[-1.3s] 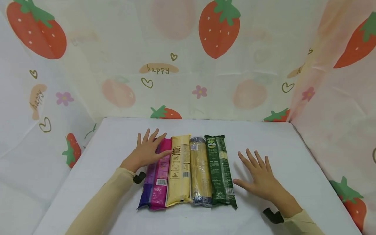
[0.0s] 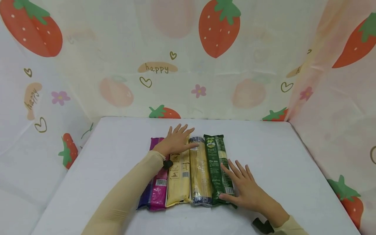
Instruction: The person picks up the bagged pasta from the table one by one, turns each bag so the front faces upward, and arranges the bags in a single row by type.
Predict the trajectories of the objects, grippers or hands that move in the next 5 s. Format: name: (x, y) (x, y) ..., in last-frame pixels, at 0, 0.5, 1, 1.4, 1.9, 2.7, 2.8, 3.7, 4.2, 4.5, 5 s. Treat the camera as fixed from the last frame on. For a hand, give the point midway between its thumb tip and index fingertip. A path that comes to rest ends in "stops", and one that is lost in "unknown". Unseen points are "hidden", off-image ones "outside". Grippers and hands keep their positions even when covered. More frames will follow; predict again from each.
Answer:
green Olivoila pasta bag: (219, 168) (219, 168) (219, 168) (219, 168) (219, 169) (217, 169) (217, 168) (223, 161) (222, 158) (220, 157) (224, 157)
left hand: (194, 135) (203, 136) (209, 138) (208, 140) (207, 141) (202, 137) (202, 136) (205, 127) (202, 128) (200, 127) (203, 129)
right hand: (215, 175) (213, 180) (212, 183) (213, 182) (215, 182) (219, 179) (219, 179) (223, 166) (224, 165) (227, 166) (228, 169)

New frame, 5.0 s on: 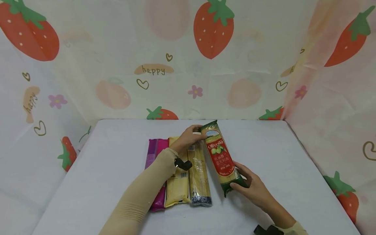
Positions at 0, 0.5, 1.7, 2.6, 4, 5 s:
green Olivoila pasta bag: (221, 156) (226, 156) (234, 151) (237, 149) stops
left hand: (201, 129) (208, 129) (222, 135) (221, 140) (193, 143) (195, 140)
right hand: (225, 168) (229, 168) (236, 160) (241, 160) (195, 182) (196, 181)

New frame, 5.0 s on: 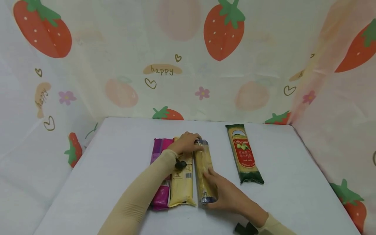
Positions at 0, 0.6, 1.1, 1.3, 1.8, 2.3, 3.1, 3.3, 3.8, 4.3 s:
clear and navy spaghetti bag: (204, 170) (206, 165) (208, 163) (208, 162) (208, 160) (208, 158) (209, 159) (210, 157) (214, 155) (218, 154)
left hand: (200, 142) (198, 134) (198, 136) (198, 136) (196, 133) (193, 132) (197, 131) (198, 130) (202, 132) (206, 134)
right hand: (200, 183) (204, 174) (207, 169) (208, 169) (210, 167) (213, 165) (213, 172) (214, 170) (217, 168) (220, 165)

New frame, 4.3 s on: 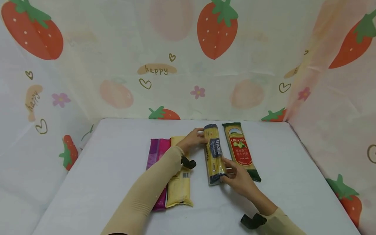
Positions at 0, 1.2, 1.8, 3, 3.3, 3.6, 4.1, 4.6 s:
left hand: (203, 133) (206, 132) (205, 134) (178, 139) (178, 141) stops
right hand: (217, 164) (219, 161) (217, 162) (182, 177) (177, 181) (174, 182) (174, 181) (177, 181)

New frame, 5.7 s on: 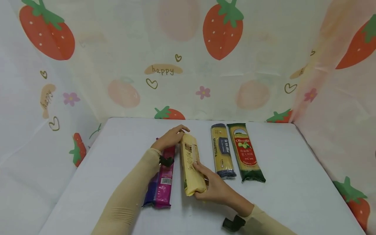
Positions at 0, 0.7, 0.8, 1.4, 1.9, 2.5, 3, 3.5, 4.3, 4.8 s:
pale yellow pasta bag: (192, 164) (196, 159) (196, 159) (198, 156) (198, 155) (197, 153) stops
right hand: (191, 173) (193, 166) (194, 165) (198, 162) stops

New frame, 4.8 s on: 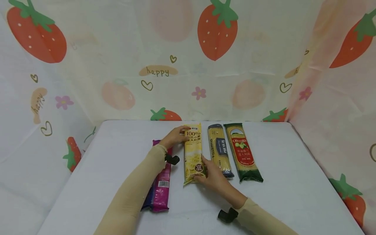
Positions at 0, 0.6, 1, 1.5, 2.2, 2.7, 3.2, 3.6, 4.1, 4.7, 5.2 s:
purple and pink pasta bag: (159, 174) (159, 174) (159, 174) (159, 174) (158, 173) (157, 175) (161, 171) (163, 166) (168, 161) (171, 160) (173, 160)
left hand: (188, 132) (171, 133) (163, 140) (162, 143) (163, 144) (161, 144) (158, 138) (159, 136) (163, 136) (161, 134) (159, 135)
right hand: (195, 163) (177, 174) (166, 183) (159, 186) (155, 189) (157, 190) (163, 184) (167, 176) (170, 170) (174, 165) (180, 164)

